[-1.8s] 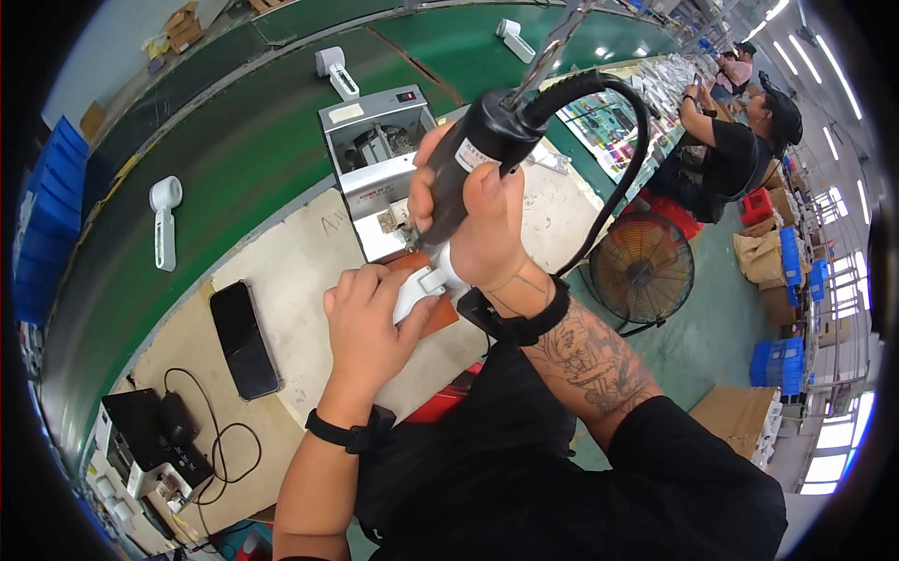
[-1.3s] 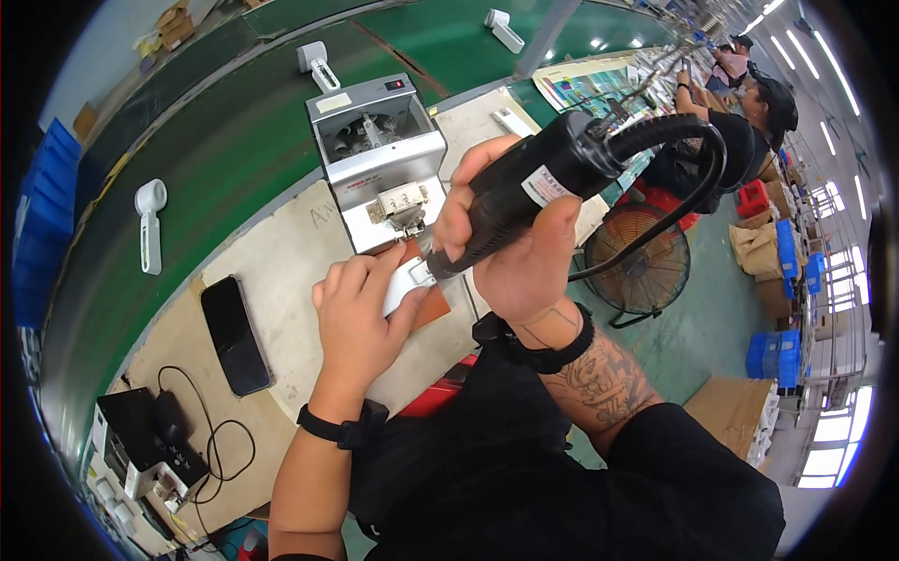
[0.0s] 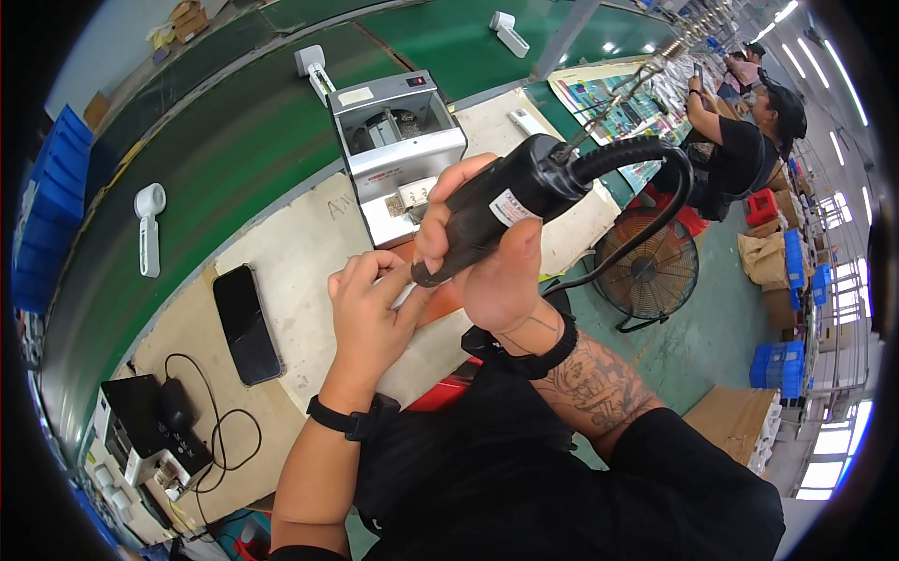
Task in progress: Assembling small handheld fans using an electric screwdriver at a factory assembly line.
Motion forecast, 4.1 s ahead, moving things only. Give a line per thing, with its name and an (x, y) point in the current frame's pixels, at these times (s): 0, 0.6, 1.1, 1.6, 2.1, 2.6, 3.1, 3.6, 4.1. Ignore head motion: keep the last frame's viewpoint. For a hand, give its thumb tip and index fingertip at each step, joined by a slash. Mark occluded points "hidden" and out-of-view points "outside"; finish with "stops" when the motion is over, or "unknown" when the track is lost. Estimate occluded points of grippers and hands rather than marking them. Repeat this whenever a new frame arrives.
black electric screwdriver: (497, 205) (519, 203) (527, 211) (528, 214) (531, 221) (544, 204) (533, 222) (718, 251) (675, 247)
white handheld fan: (403, 289) (399, 271) (398, 274) (398, 274) (409, 288) (428, 274) (443, 277) (444, 300) (193, 150)
left hand: (432, 293)/(424, 273) (431, 288)/(427, 272) (431, 290)/(426, 270) (431, 289)/(427, 270) (436, 293)/(425, 265) (441, 297)/(421, 260) (438, 300)/(423, 260) (378, 322)/(362, 280) (213, 172)/(198, 166)
right hand: (552, 234)/(442, 190) (601, 237)/(450, 185) (604, 246)/(455, 192) (604, 251)/(456, 193) (603, 265)/(459, 195) (594, 231)/(486, 186) (559, 263)/(477, 212) (794, 301)/(702, 200) (715, 273)/(639, 231)

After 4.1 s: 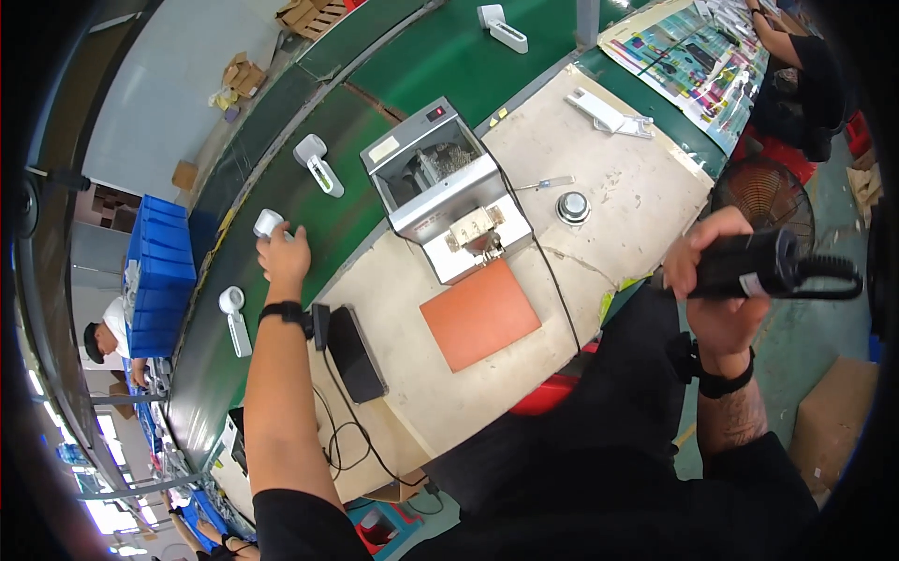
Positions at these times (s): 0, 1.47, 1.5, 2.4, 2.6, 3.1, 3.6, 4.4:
black electric screwdriver: (742, 266) (723, 310) (729, 308) (480, 212) (509, 220) (507, 230) (506, 241) (452, 230)
white handheld fan: (271, 227) (235, 313) stops
white handheld fan: (317, 164) (481, 322) (502, 324) (500, 307) (504, 310) (503, 309) (500, 311) (494, 312)
left hand: (302, 230)/(288, 226) (485, 340)/(472, 332) (493, 341)/(482, 331) (523, 318)/(504, 298) (525, 318)/(505, 298) (521, 319)/(502, 298) stops
right hand: (785, 311)/(703, 241) (748, 399)/(670, 267) (754, 397)/(665, 257) (487, 242)/(447, 196) (509, 253)/(464, 204) (516, 270)/(471, 216) (495, 291)/(469, 231) (459, 291)/(432, 198)

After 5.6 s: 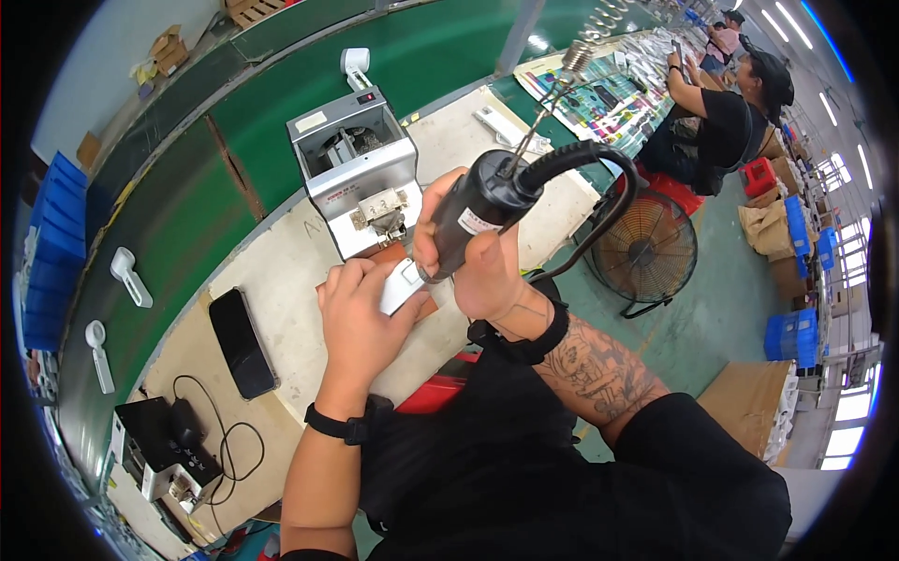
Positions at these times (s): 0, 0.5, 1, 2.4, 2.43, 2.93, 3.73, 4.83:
black electric screwdriver: (476, 210) (682, 225) (619, 217) (612, 202) (608, 194) (430, 121) (444, 161) (426, 163)
white handheld fan: (403, 283) (334, 300) (230, 151) (226, 159) stops
white handheld fan: (357, 67) (357, 67) (357, 67) (385, 280) (402, 286) (417, 269) (402, 272) (394, 275)
left hand: (424, 299)/(404, 272) (336, 337)/(318, 306) (243, 168)/(236, 162) (328, 302)/(331, 293) (352, 310)/(353, 298) (401, 298)/(408, 279) (415, 302)/(399, 268) (413, 300)/(397, 266)
right hand: (498, 248)/(429, 207) (776, 279)/(652, 191) (646, 243)/(570, 209) (645, 236)/(567, 195) (646, 224)/(559, 183) (441, 136)/(382, 125) (458, 167)/(396, 161) (451, 176)/(384, 156)

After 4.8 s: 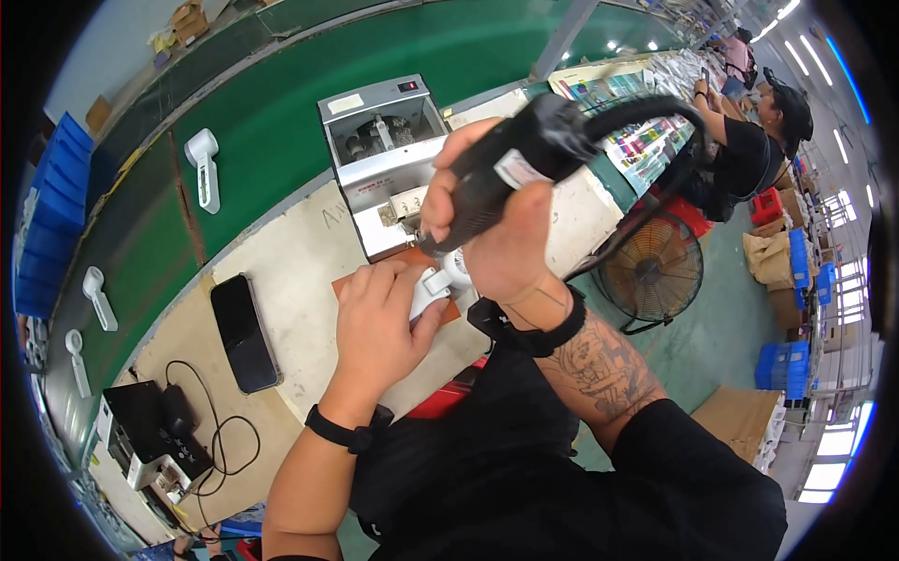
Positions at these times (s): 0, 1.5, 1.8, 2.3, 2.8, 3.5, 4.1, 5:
black electric screwdriver: (503, 171) (502, 236) (443, 253) (511, 228) (583, 174) (537, 165) (524, 178) (524, 178)
white handheld fan: (435, 285) (439, 291) (430, 308) (415, 336) (229, 227) (271, 110) (235, 143) (235, 143)
left hand: (440, 307)/(427, 270) (445, 306)/(430, 283) (437, 311)/(417, 293) (428, 335)/(418, 293) (226, 257)/(223, 232) (268, 140)/(260, 138) (289, 193)/(319, 165) (367, 228)/(331, 164)
right hand: (551, 196)/(442, 153) (465, 301)/(445, 223) (441, 308)/(432, 231) (498, 313)/(520, 232) (568, 205)/(570, 193) (540, 195)/(548, 199) (521, 193)/(530, 198) (521, 204)/(524, 204)

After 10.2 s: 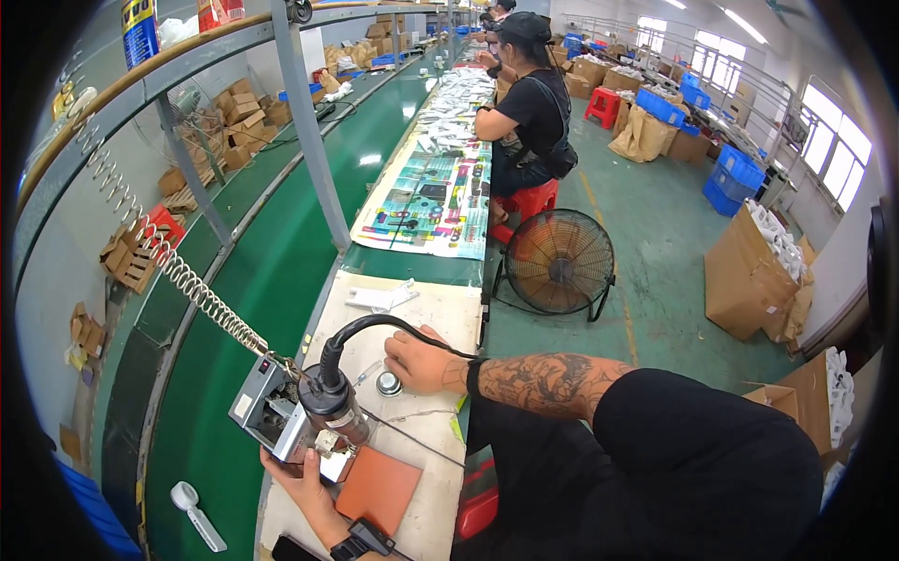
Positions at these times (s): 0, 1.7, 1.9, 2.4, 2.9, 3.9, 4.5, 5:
right hand: (397, 366)/(405, 364) (396, 364)/(403, 360) (397, 366)/(402, 361) (396, 364)/(396, 343) (375, 320)/(381, 298) (403, 314)/(393, 295) (412, 302)/(395, 292) (405, 315)/(399, 298)

